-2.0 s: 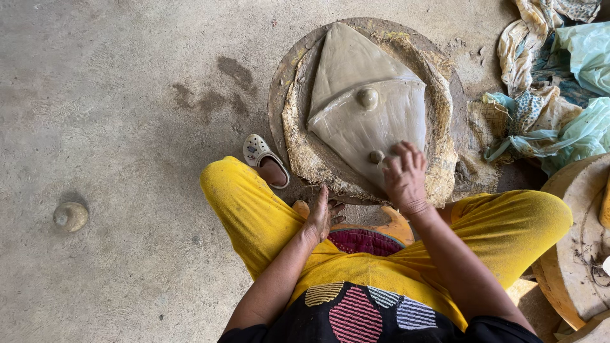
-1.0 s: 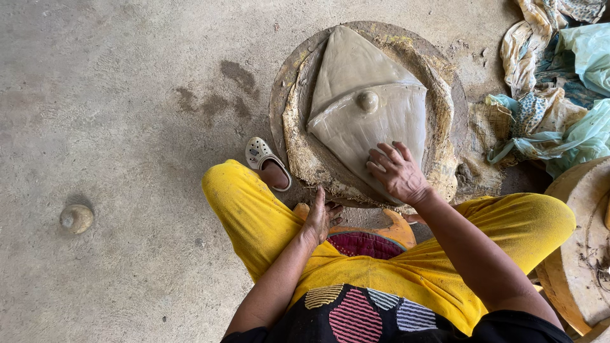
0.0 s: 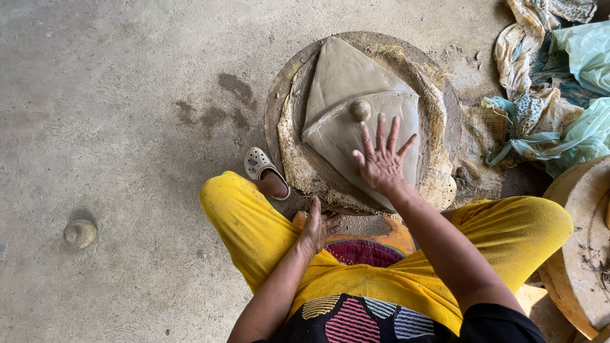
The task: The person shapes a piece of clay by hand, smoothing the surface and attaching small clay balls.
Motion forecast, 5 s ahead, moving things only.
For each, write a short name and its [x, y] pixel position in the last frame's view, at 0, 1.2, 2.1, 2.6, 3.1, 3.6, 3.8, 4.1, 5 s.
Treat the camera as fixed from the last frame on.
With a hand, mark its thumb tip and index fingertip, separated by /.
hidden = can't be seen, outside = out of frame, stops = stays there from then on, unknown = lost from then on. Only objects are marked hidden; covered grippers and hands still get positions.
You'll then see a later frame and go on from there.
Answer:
left hand: [314, 198]/[319, 201] [294, 195]/[310, 199] [294, 192]/[295, 194] [294, 191]/[295, 192] [290, 193]/[292, 194] [288, 195]/[291, 196] [290, 192]/[294, 195] [288, 190]/[292, 192] [266, 183]/[271, 186]
right hand: [353, 150]/[364, 123] [404, 154]/[406, 139] [378, 185]/[367, 168] [360, 200]/[376, 166] [369, 168]/[367, 162] [361, 179]/[362, 166] [360, 178]/[359, 164] [369, 179]/[357, 164] [338, 181]/[337, 160]

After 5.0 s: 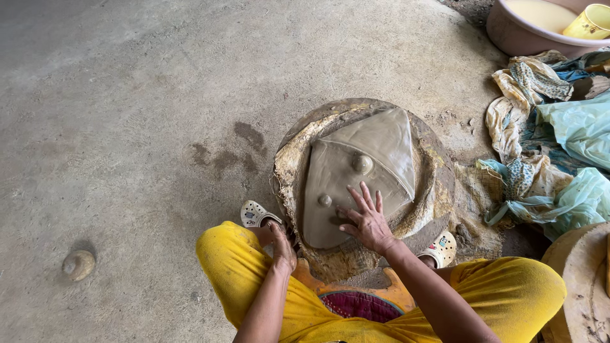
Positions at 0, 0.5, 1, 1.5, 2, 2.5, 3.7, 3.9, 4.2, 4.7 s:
diamond-shaped clay slab with knobs: [358, 174] [357, 173] [356, 175] [356, 175] [359, 174] [359, 172] [363, 185] stops
round pottery turntable covered with sacking: [363, 183] [365, 181] [365, 183] [366, 184] [368, 185] [367, 185] [369, 190] [367, 191] [365, 189] [366, 195]
left hand: [271, 224]/[275, 227] [274, 223]/[276, 224] [275, 230]/[274, 230] [308, 240]/[309, 240] [290, 233]/[295, 232] [314, 237]/[301, 246] [274, 201]/[279, 209] [273, 202]/[277, 211] [273, 202]/[275, 210] [272, 191]/[272, 199]
right hand: [342, 228]/[342, 207] [341, 215]/[331, 202] [334, 215]/[323, 200] [327, 211]/[321, 184] [330, 214]/[331, 203] [321, 202]/[317, 180] [358, 142]/[336, 135] [363, 143]/[340, 134] [370, 140]/[350, 133] [372, 141]/[360, 134]

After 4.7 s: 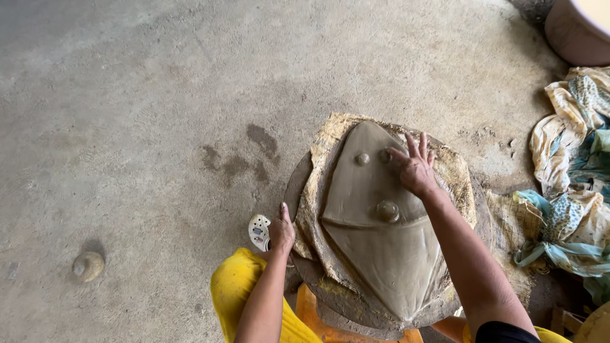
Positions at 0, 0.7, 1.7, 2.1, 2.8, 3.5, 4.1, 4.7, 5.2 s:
right hand: [400, 162]/[387, 151] [391, 158]/[394, 144] [387, 167]/[387, 154] [386, 168]/[383, 159] [376, 178]/[382, 158] [389, 148]/[388, 151] [407, 153]/[399, 153] [386, 172]/[389, 168] [356, 184]/[360, 162]

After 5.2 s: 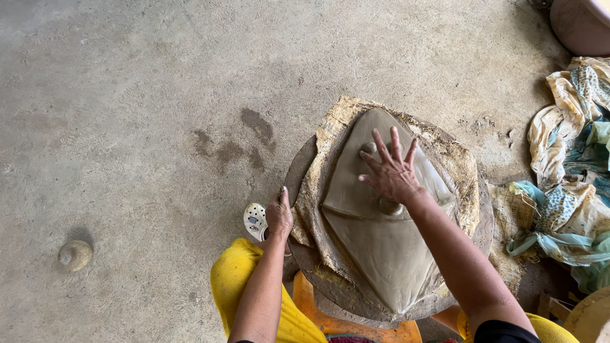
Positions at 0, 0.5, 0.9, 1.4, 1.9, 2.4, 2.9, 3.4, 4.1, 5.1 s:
left hand: [283, 189]/[287, 199] [283, 188]/[286, 198] [283, 191]/[286, 199] [284, 192]/[286, 199] [283, 192]/[287, 195] [282, 190]/[285, 195] [281, 195]/[282, 198] [282, 189]/[282, 193] [280, 189]/[286, 198] [286, 216]/[279, 216]
right hand: [357, 177]/[362, 154] [371, 167]/[377, 151] [359, 173]/[375, 172] [364, 126]/[374, 107] [340, 126]/[349, 103] [344, 128]/[354, 105] [377, 116]/[387, 96] [372, 124]/[381, 103] [390, 146]/[391, 130] [441, 200]/[443, 201]

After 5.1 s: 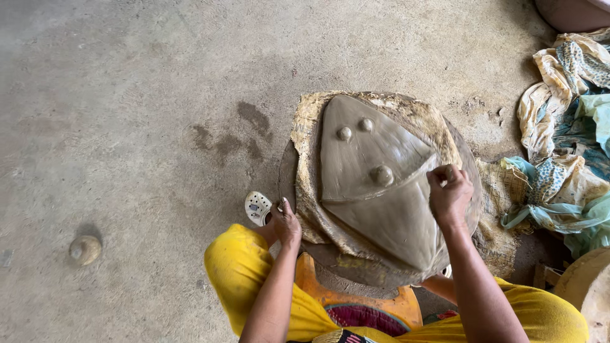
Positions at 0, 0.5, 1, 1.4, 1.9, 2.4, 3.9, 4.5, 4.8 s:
left hand: [285, 200]/[279, 202] [280, 225]/[278, 220] [289, 234]/[307, 232] [353, 271]/[347, 265] [380, 318]/[381, 309] [290, 208]/[272, 199] [316, 232]/[286, 228] stops
right hand: [432, 174]/[434, 175] [350, 207]/[347, 189] [327, 209]/[336, 182] [341, 233]/[347, 205] [360, 263]/[373, 236] [368, 256]/[378, 233] [375, 210]/[388, 186] [403, 195]/[420, 173] [401, 198]/[414, 175]

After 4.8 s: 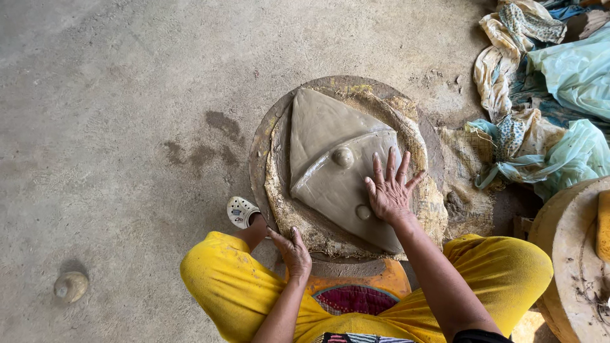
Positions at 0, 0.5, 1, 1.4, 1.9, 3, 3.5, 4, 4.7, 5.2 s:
diamond-shaped clay slab with knobs: [347, 166] [347, 166] [347, 166] [347, 166] [347, 166] [347, 166] [345, 172] [341, 171] [336, 174] [335, 168]
left hand: [295, 228]/[267, 229] [294, 226]/[267, 227] [293, 227]/[265, 226] [295, 226]/[266, 226] [290, 226]/[263, 226] [286, 223]/[259, 221] [277, 211]/[252, 208] [252, 208]/[234, 205] [236, 220]/[240, 219] [235, 219]/[238, 223]
right hand: [368, 180]/[377, 156] [362, 197]/[373, 168] [349, 200]/[359, 171] [363, 228]/[370, 204] [375, 220]/[390, 198] [374, 240]/[385, 220] [353, 249]/[353, 229] [336, 245]/[334, 224] [297, 214]/[295, 202] [305, 222]/[298, 199]

